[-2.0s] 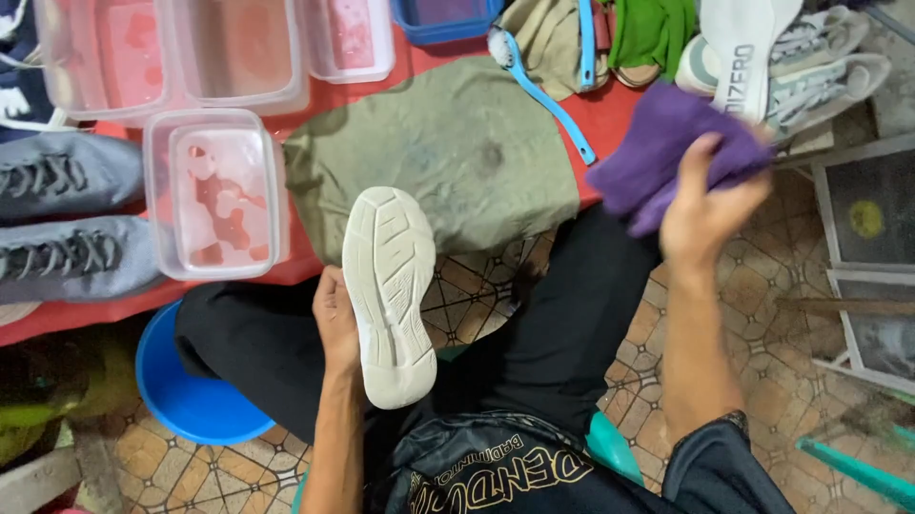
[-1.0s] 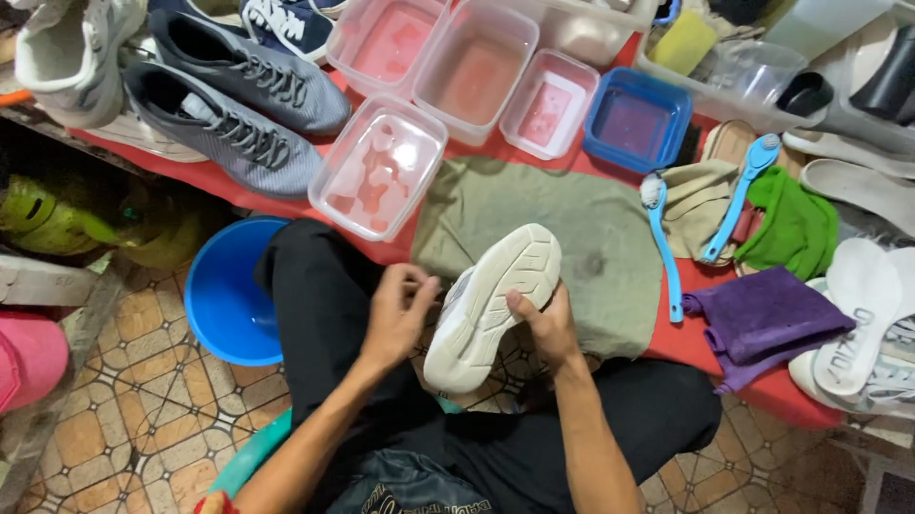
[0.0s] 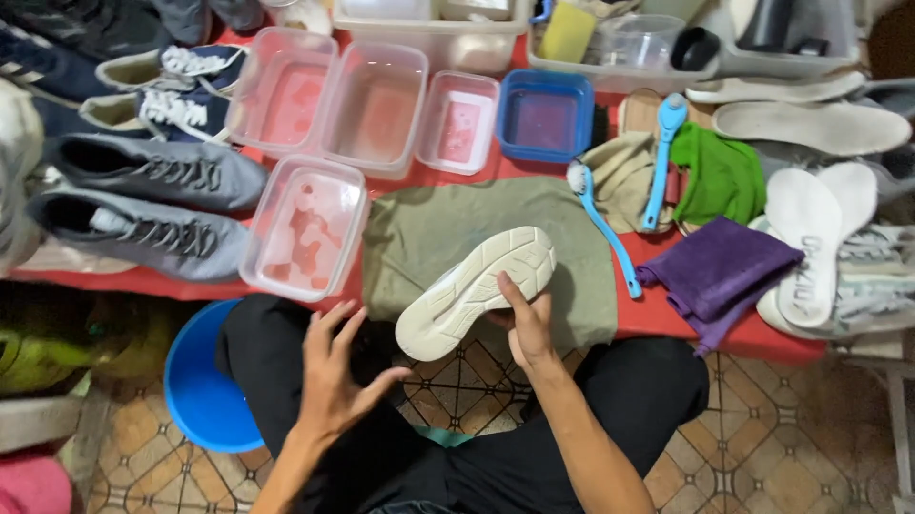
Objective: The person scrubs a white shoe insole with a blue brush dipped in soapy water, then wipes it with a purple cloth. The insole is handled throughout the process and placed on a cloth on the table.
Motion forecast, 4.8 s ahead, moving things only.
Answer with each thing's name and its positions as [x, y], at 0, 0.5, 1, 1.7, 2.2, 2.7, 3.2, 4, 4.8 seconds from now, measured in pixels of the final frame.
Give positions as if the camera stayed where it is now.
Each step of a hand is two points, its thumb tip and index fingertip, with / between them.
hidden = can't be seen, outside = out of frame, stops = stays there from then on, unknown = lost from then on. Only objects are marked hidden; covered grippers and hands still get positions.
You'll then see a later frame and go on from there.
white sneaker: [476, 291] [494, 237] [475, 244] [459, 259] [456, 257] [450, 258] [441, 262] [426, 258] [476, 255]
blue long-handled brush: [608, 231] [608, 231] [603, 222] [647, 242] [585, 197] [513, 165] [414, 180] [354, 219] [346, 231]
left hand: [406, 372]/[363, 311] [442, 290]/[428, 219] [441, 277]/[427, 222] [430, 292]/[419, 231] [428, 291]/[418, 229] [429, 294]/[418, 228] [432, 296]/[423, 227] [407, 288]/[409, 236] [420, 301]/[431, 256]
right hand: [501, 279]/[506, 262] [599, 248]/[578, 266] [593, 239]/[604, 237] [624, 234]/[603, 216] [561, 199]/[572, 184] [499, 187]/[516, 155] [402, 196]/[399, 171] [327, 225]/[330, 231] [325, 232]/[310, 226]

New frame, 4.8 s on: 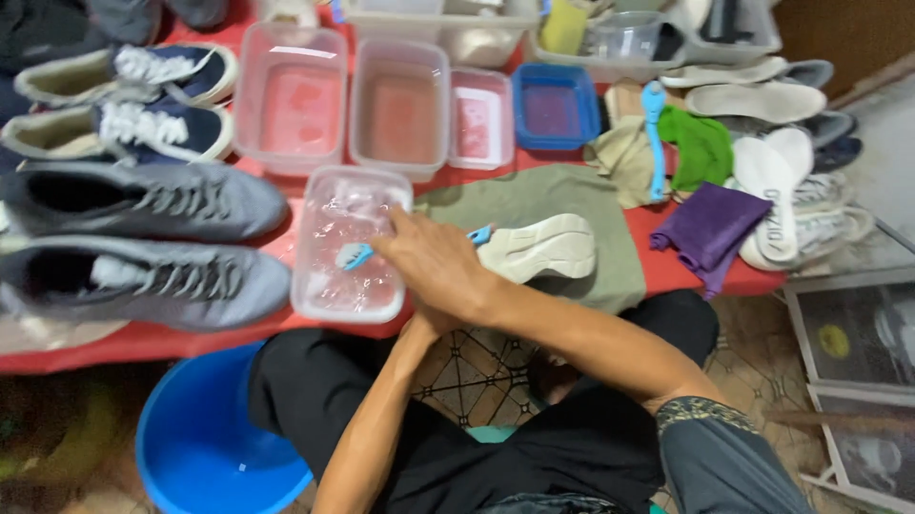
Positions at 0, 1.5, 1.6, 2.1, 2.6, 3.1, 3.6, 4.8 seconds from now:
white sneaker: [529, 250] [540, 246] [541, 247] [546, 247] [540, 255] [542, 249] [554, 256] [526, 269]
blue long-handled brush: [415, 246] [458, 223] [454, 227] [452, 225] [611, 176] [669, 247] [657, 235] [501, 113]
left hand: [484, 306]/[475, 259] [448, 325]/[435, 282] [480, 310]/[464, 263] [494, 296]/[473, 245] [508, 297]/[487, 236] [513, 293]/[481, 235] [508, 307]/[529, 233] [527, 272]/[559, 227]
right hand: [401, 250]/[377, 246] [439, 230]/[433, 223] [443, 237]/[436, 228] [438, 233]/[423, 220] [621, 190]/[613, 162] [662, 249]/[668, 237] [667, 238]/[649, 242] [500, 107]/[506, 107]

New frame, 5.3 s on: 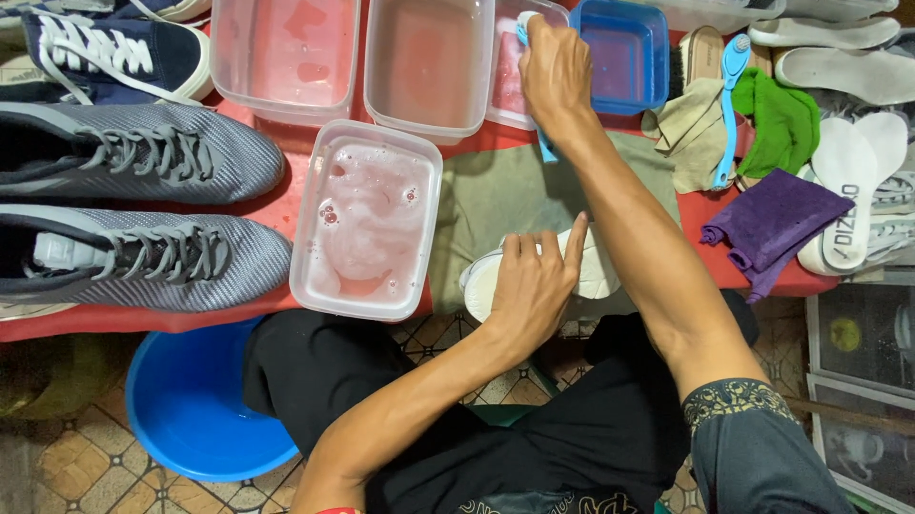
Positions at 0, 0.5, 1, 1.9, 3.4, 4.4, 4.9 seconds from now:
white sneaker: [540, 271] [544, 266] [553, 261] stops
blue long-handled brush: [538, 86] [551, 89] [658, 235] [641, 310] [651, 305] [673, 249] [642, 241]
left hand: [550, 277]/[585, 213] [577, 297]/[577, 208] [568, 295]/[540, 229] [559, 303]/[547, 242] [553, 306]/[549, 243] [556, 311]/[540, 241] [566, 306]/[558, 221]
right hand: [548, 52]/[545, 54] [542, 43]/[546, 53] [654, 239]/[652, 211] [606, 285]/[620, 263] [604, 287]/[607, 260] [592, 236]/[613, 227] [559, 261]/[580, 248]

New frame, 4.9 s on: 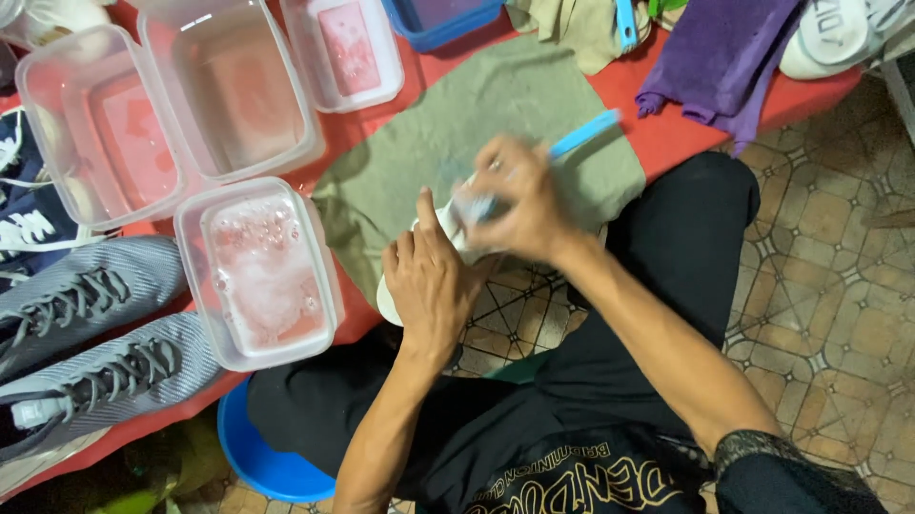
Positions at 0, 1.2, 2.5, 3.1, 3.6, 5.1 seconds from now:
blue long-handled brush: [536, 161] [543, 180] [539, 184] [580, 179] [557, 184] [558, 173]
right hand: [463, 222]/[473, 201] [461, 228]/[485, 200] [456, 219]/[470, 199] [488, 178]/[507, 158] [473, 209]/[492, 191] [465, 202]/[480, 180]

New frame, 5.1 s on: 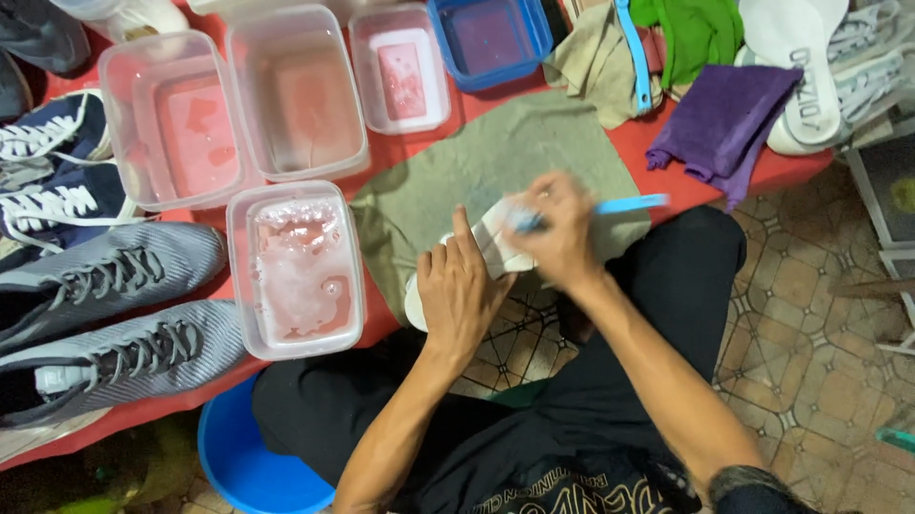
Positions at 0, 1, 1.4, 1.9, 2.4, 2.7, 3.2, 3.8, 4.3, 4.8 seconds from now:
white sneaker: [488, 247] [491, 249] [491, 249] [490, 249] [490, 251] [488, 253] [488, 251] [482, 253] [474, 259] [470, 258]
blue long-handled brush: [586, 210] [588, 216] [599, 217] [597, 220] [594, 225] [572, 231] [575, 212] [563, 216] [557, 213] [549, 203]
left hand: [510, 276]/[457, 207] [513, 277]/[461, 209] [513, 276]/[458, 209] [512, 279]/[462, 211] [511, 283]/[462, 211] [513, 280]/[461, 213] [515, 279]/[459, 212] [504, 295]/[449, 244] [486, 291]/[452, 269] [496, 286]/[452, 267]
right hand: [499, 226]/[514, 208] [509, 220]/[522, 202] [514, 207]/[535, 191] [523, 208]/[536, 191] [513, 224]/[523, 204] [496, 239]/[508, 220] [504, 227]/[519, 208] [489, 244]/[495, 221] [471, 256]/[475, 241] [486, 245]/[485, 229]

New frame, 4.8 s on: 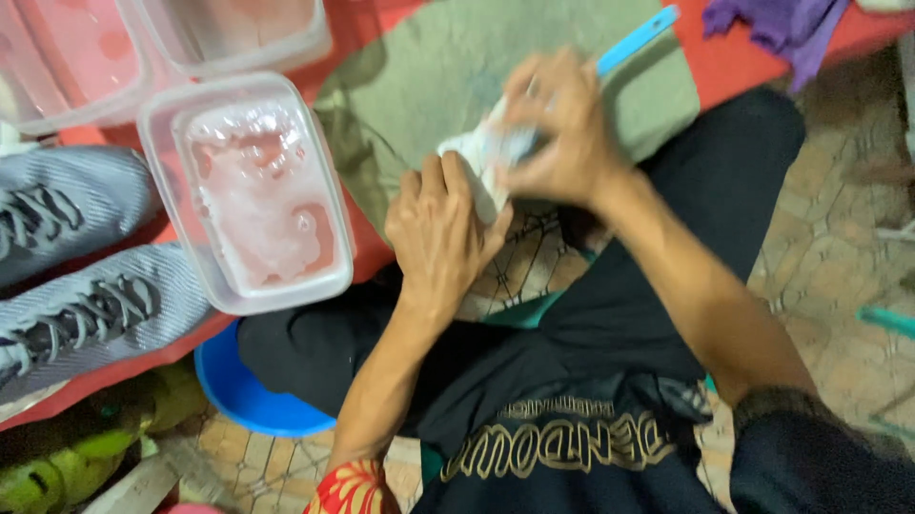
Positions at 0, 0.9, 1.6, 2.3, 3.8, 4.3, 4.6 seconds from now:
white sneaker: [475, 168] [475, 169] [476, 165] [483, 160] [499, 153] stops
blue long-handled brush: [579, 83] [573, 92] [581, 92] [598, 104] [664, 111] [643, 149] [613, 163]
right hand: [494, 149]/[493, 128] [483, 170]/[497, 148] [481, 154]/[489, 128] [493, 152]/[503, 125] [581, 81]/[607, 74] [545, 109]/[580, 103] [529, 136]/[551, 127]

